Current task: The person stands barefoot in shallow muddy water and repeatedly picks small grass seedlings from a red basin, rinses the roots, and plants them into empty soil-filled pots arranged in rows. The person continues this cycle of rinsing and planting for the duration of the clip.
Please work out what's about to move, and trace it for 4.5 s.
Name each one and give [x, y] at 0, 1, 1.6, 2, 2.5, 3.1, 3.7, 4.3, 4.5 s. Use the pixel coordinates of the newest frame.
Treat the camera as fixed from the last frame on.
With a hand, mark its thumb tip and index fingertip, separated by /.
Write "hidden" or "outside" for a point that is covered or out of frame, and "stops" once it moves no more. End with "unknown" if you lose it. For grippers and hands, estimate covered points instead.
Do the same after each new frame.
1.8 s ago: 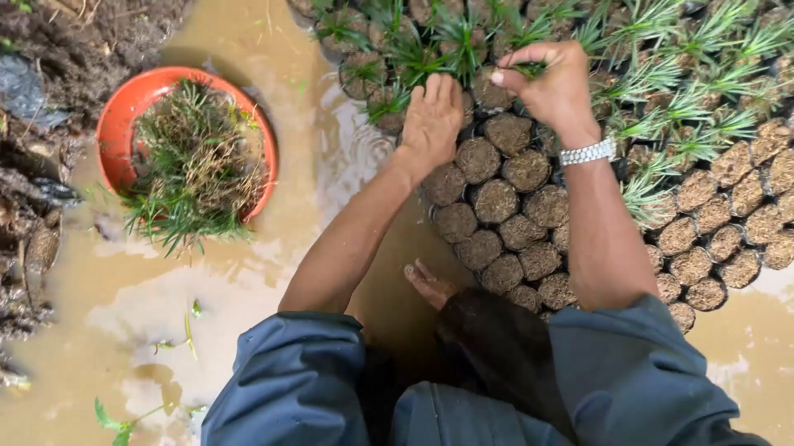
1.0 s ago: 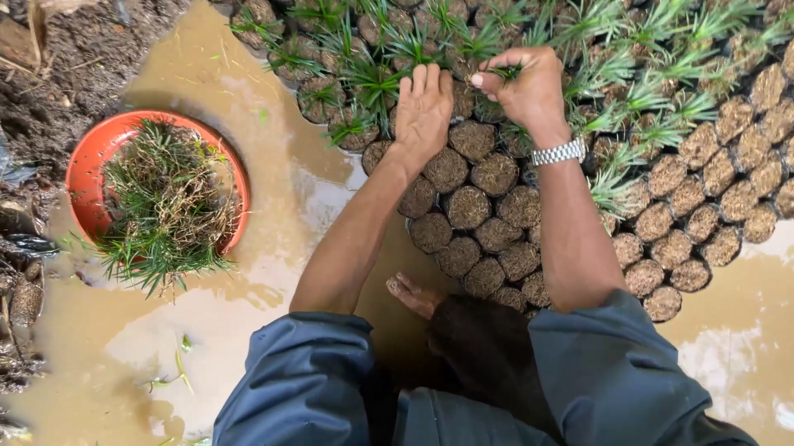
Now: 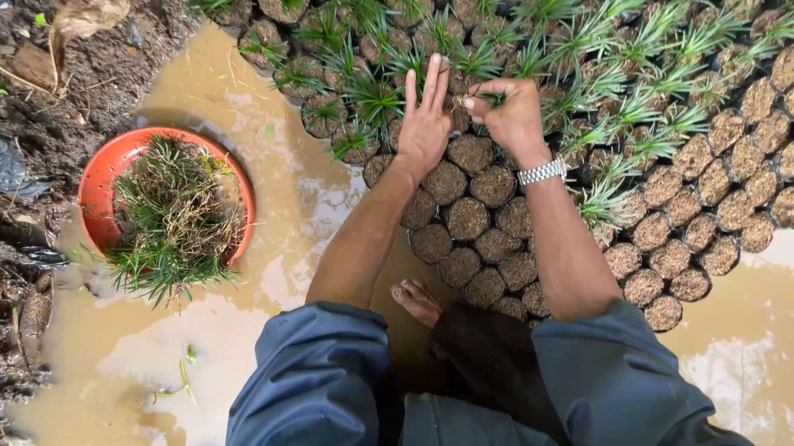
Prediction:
small green grass seedling: [486, 99] [475, 99] [433, 104] [442, 106] [426, 128] stops
left hand: [427, 130]/[424, 136] [427, 134]/[422, 139] [419, 134]/[418, 132] [428, 131]/[428, 132] [361, 154]/[358, 128] [223, 241]/[215, 241] [295, 196]/[296, 210] [272, 214]/[279, 207] [274, 215]/[276, 189]
right hand: [465, 104]/[467, 94] [460, 103]/[462, 100] [448, 124]/[434, 87] [472, 114]/[451, 112] [393, 123]/[384, 110] [346, 250]/[353, 249] [302, 212]/[300, 197] [320, 197]/[313, 192] [301, 211]/[290, 206]

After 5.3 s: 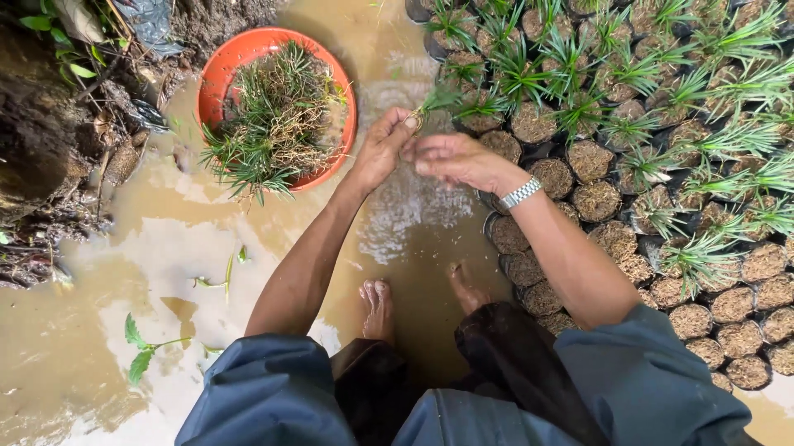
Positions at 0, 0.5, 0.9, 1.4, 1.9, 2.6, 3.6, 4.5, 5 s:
dark green grass seedling with roots: [432, 104] [468, 98] [469, 107] [470, 103] [475, 118] [571, 114] [614, 121] [593, 119] [580, 115]
left hand: [414, 122]/[420, 125] [433, 129]/[428, 141] [410, 145]/[414, 145] [429, 117]/[432, 136] [447, 124]/[448, 125] [546, 138]/[541, 60] [511, 135]/[534, 120] [511, 132]/[511, 140] [517, 130]/[515, 146]
right hand: [411, 166]/[406, 157] [454, 98]/[454, 91] [451, 108]/[456, 99] [462, 110]/[461, 92] [456, 135]/[455, 121] [550, 118]/[562, 123] [590, 120]/[612, 136] [574, 113]/[581, 124] [561, 116]/[570, 109]

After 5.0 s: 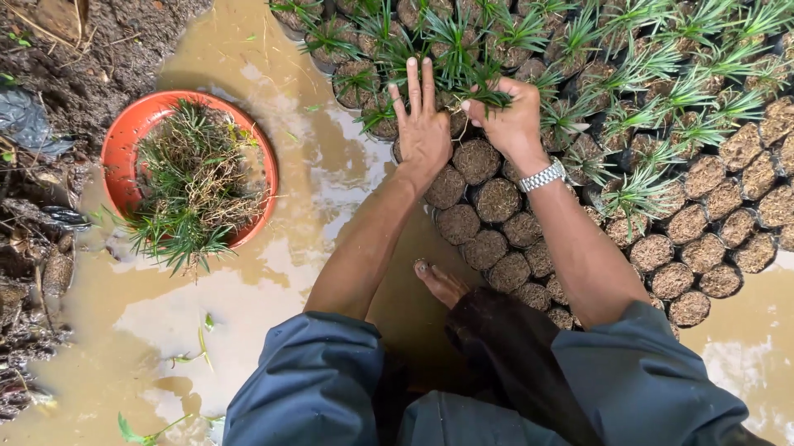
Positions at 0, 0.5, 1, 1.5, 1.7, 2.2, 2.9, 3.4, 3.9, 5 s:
dark green grass seedling with roots: [479, 97] [456, 99] [436, 110] [449, 110] [445, 115] stops
green grass seedling with tan roots: hidden hidden hidden hidden hidden hidden hidden [328, 172] [323, 165] [321, 137]
tangled clump of grass seedlings: hidden hidden hidden hidden hidden [220, 171] [239, 167] [288, 154] [291, 148] [174, 177]
left hand: [432, 122]/[435, 138] [434, 145]/[427, 136] [424, 131]/[422, 128] [430, 119]/[426, 127] [424, 107]/[422, 127] [342, 208]/[342, 198] [244, 172]/[242, 169] [330, 203]/[308, 184] [308, 160]/[310, 161] [304, 163]/[302, 179]
right hand: [462, 102]/[468, 93] [448, 105]/[450, 106] [465, 112]/[454, 118] [475, 109]/[464, 122] [473, 127]/[456, 119] [358, 181]/[361, 175] [313, 210]/[306, 173] [343, 182]/[335, 151] [357, 183]/[355, 181] [326, 190]/[317, 158]

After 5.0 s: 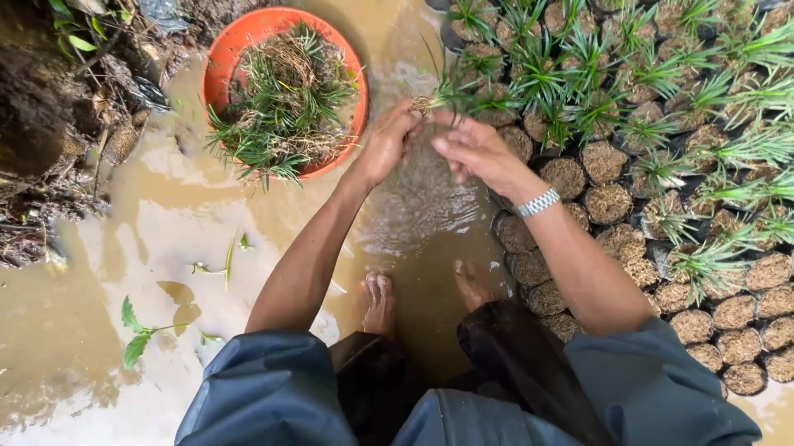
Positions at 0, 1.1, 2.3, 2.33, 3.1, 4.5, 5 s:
green grass seedling with tan roots: [444, 97] [491, 100] [484, 99] [485, 99] [489, 90] [499, 85] [493, 102]
left hand: [417, 117]/[409, 131] [438, 100]/[447, 79] [464, 110]/[454, 125] [463, 111]/[455, 124] [450, 77]/[469, 75] [455, 106]/[468, 76] [420, 114]/[422, 132]
right hand: [435, 147]/[429, 116] [476, 111]/[478, 98] [457, 114]/[470, 101] [459, 114]/[468, 104] [473, 96]/[479, 80] [486, 88]/[488, 78] [471, 103]/[471, 100]

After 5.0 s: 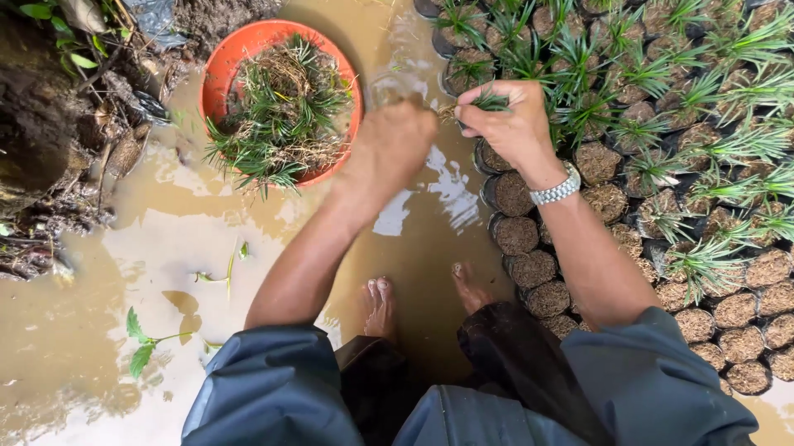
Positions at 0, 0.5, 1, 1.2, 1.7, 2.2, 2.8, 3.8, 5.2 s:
green grass seedling with tan roots: [478, 105] [474, 103] [480, 97] [484, 96] [468, 117] [476, 94] [531, 119] [565, 152] [498, 138]
left hand: [408, 119]/[411, 136] [431, 93]/[435, 99] [416, 127]/[429, 128] [441, 138]/[448, 142] [453, 115]/[452, 113] [430, 106]/[442, 87] [498, 128]/[506, 120] [492, 154]/[496, 152] [484, 154]/[476, 155]
right hand: [456, 108]/[457, 105] [452, 121]/[477, 76] [458, 95]/[489, 83] [460, 102]/[491, 89] [449, 129]/[465, 105] [453, 98]/[461, 71] [503, 128]/[506, 130] [551, 156]/[551, 150] [504, 150]/[504, 145]

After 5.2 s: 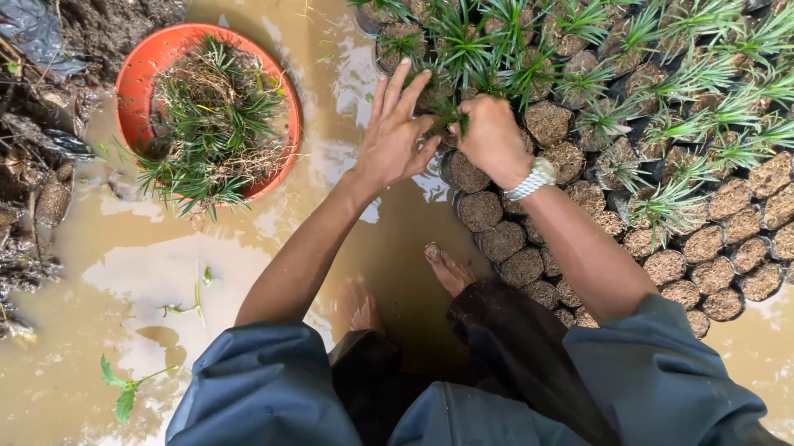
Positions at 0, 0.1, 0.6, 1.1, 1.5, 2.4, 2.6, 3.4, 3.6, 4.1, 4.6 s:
grass seedling with long roots: hidden hidden hidden hidden hidden [240, 140] [321, 145] [363, 144] [361, 113] [360, 86] [373, 90]
left hand: [434, 138]/[427, 140] [424, 141]/[423, 141] [427, 139]/[428, 135] [440, 141]/[429, 135] [443, 146]/[441, 105] [236, 149]/[233, 153] [336, 148]/[342, 143] [327, 157]/[334, 121] [346, 135]/[352, 129] [351, 116]/[361, 119] [337, 112]/[365, 120]
right hand: [455, 130]/[454, 125] [475, 131]/[456, 130] [478, 129]/[458, 130] [473, 135]/[472, 116] [484, 133]/[478, 142] [361, 199]/[356, 192] [340, 148]/[350, 152] [366, 151]/[369, 138] [367, 117]/[368, 109] [357, 105]/[359, 115] [375, 88]/[388, 90]

